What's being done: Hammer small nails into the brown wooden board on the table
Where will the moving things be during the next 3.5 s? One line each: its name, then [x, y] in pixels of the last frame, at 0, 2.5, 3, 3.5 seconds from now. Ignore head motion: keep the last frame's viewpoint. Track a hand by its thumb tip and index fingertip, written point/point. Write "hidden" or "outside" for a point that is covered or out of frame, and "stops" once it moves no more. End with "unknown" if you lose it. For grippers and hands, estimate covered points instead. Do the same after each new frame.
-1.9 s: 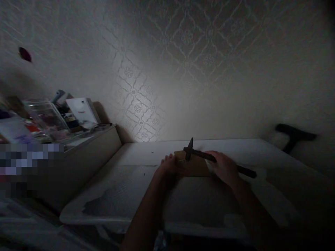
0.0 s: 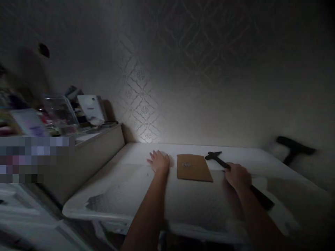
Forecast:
left hand: [166, 156]/[158, 152] [170, 154]/[170, 155] [188, 157]/[188, 156] [193, 159]/[190, 157]

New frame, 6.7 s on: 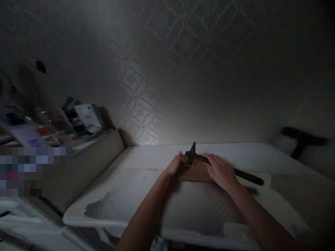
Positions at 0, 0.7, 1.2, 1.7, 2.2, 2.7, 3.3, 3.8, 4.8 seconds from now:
left hand: [183, 150]/[193, 159] [183, 151]/[192, 160] [183, 151]/[192, 159] [184, 151]/[192, 159] [183, 151]/[192, 160] [184, 151]/[193, 160] [183, 151]/[193, 159] [180, 160]/[177, 156] [186, 179]/[177, 159]

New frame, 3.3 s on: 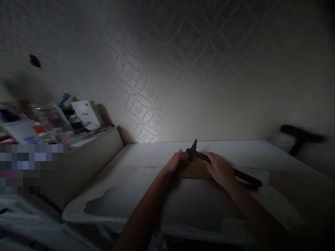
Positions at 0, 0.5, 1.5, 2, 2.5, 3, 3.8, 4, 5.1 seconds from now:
left hand: [182, 149]/[192, 157] [180, 157]/[176, 153] [185, 177]/[177, 157] stops

